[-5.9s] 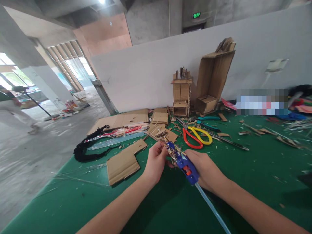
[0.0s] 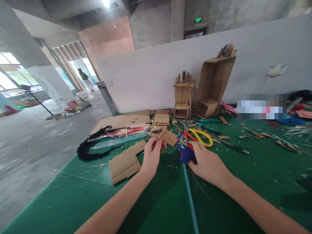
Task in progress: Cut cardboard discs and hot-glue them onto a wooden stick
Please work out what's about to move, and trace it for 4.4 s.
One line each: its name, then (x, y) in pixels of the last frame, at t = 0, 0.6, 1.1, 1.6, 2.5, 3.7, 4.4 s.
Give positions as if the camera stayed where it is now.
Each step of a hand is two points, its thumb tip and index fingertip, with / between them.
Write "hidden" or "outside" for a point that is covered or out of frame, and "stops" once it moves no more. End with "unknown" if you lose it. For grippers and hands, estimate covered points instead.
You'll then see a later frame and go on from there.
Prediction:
stack of cardboard discs: (156, 131) (159, 134) (170, 139) (168, 140) (181, 147) stops
left hand: (162, 139)/(163, 142) (160, 135)/(161, 146) (169, 141)/(172, 150) (170, 142)/(171, 146) (181, 150)/(187, 152) (177, 151)/(180, 154) (179, 152)/(181, 157)
right hand: (192, 157)/(189, 144) (189, 153)/(185, 144) (186, 154)/(183, 143) (185, 155)/(182, 143) (184, 157)/(182, 144) (185, 158)/(180, 146) (185, 158)/(181, 146)

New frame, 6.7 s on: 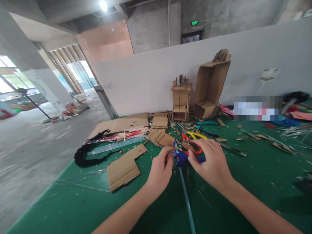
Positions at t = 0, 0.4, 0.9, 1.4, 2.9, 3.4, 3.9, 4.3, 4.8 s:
stack of cardboard discs: (189, 146) (191, 144) (192, 143) (189, 143) (147, 139) (126, 146) (127, 144) (124, 134) (170, 161)
left hand: (172, 154)/(176, 152) (168, 152)/(170, 154) (170, 153)/(172, 155) (166, 159)/(170, 154) (148, 136)/(144, 131) (128, 143)/(127, 137) (129, 142)/(129, 134) (124, 135)/(127, 131) (169, 158)/(172, 148)
right hand: (192, 150)/(192, 143) (193, 147)/(193, 142) (195, 145)/(195, 140) (197, 149)/(189, 145) (189, 158)/(179, 147) (186, 162)/(176, 149) (184, 164)/(175, 150) (184, 164)/(176, 150) (184, 163)/(179, 158)

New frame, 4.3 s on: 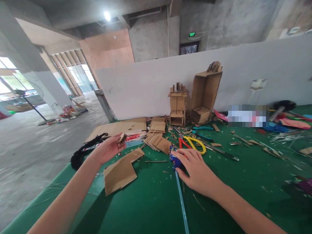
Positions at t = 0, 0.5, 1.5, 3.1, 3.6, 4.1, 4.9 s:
blue hot glue gun: (176, 161) (176, 161) (176, 161) (176, 161) (176, 161) (176, 161) (212, 152)
stack of cardboard discs: (122, 138) (165, 164) (131, 149) (140, 125) stops
L-shaped cardboard piece: (120, 173) (120, 173) (120, 173) (120, 173) (120, 173) (120, 173) (127, 159)
left hand: (121, 139)/(125, 134) (164, 161)/(167, 152) (131, 146)/(129, 140) (140, 117)/(139, 119) unknown
right hand: (179, 167)/(172, 154) (178, 166)/(174, 161) (204, 147)/(200, 141) (180, 163)/(175, 153) (180, 164)/(175, 154) (195, 167)/(187, 152) unknown

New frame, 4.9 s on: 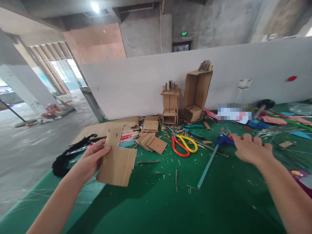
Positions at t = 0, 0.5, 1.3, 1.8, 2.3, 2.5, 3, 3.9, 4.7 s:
blue hot glue gun: (212, 149) (230, 144) stops
L-shaped cardboard piece: (117, 162) (129, 162) (127, 170) (132, 154) (126, 163) (125, 164) (126, 164) (123, 139) (123, 139)
red and yellow scissors: (181, 143) (178, 141) (191, 134) (181, 148) (178, 153) (177, 153) (176, 153) (173, 160) (171, 161)
left hand: (113, 146)/(113, 141) (128, 151)/(124, 144) (127, 148)/(125, 152) (122, 146)/(121, 141) (118, 146)/(117, 140) (119, 146)/(118, 144) (122, 148)/(121, 144) (114, 142)/(111, 140) (121, 147)/(115, 139)

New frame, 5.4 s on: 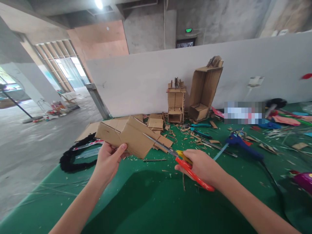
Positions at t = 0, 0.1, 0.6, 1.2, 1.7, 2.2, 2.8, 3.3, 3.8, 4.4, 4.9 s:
thin wooden stick: (155, 161) (155, 161) (155, 161) (155, 161) (155, 161) (155, 161) (173, 155) (173, 148) hidden hidden hidden
L-shaped cardboard piece: (130, 137) (130, 137) (130, 137) (122, 142) (127, 146) (132, 150) (146, 162) (148, 162) (148, 164) stops
red and yellow scissors: (181, 160) (181, 160) (179, 159) (185, 162) (190, 151) (194, 150) stops
left hand: (127, 144)/(121, 137) (127, 144)/(121, 137) (126, 142)/(121, 138) (114, 137)/(112, 133) (122, 139)/(119, 138) (127, 142)/(122, 140) (144, 153)/(137, 150) (144, 156)/(136, 157) (145, 159)/(135, 163) stops
right hand: (174, 167)/(187, 167) (174, 166)/(188, 167) (174, 168)/(186, 167) (181, 173)/(187, 167) (188, 156)/(195, 149) (160, 161)/(159, 157) (172, 155)/(171, 153) (169, 140)/(173, 156) (165, 152)/(170, 166) (164, 154)/(170, 166) (161, 155)/(167, 168)

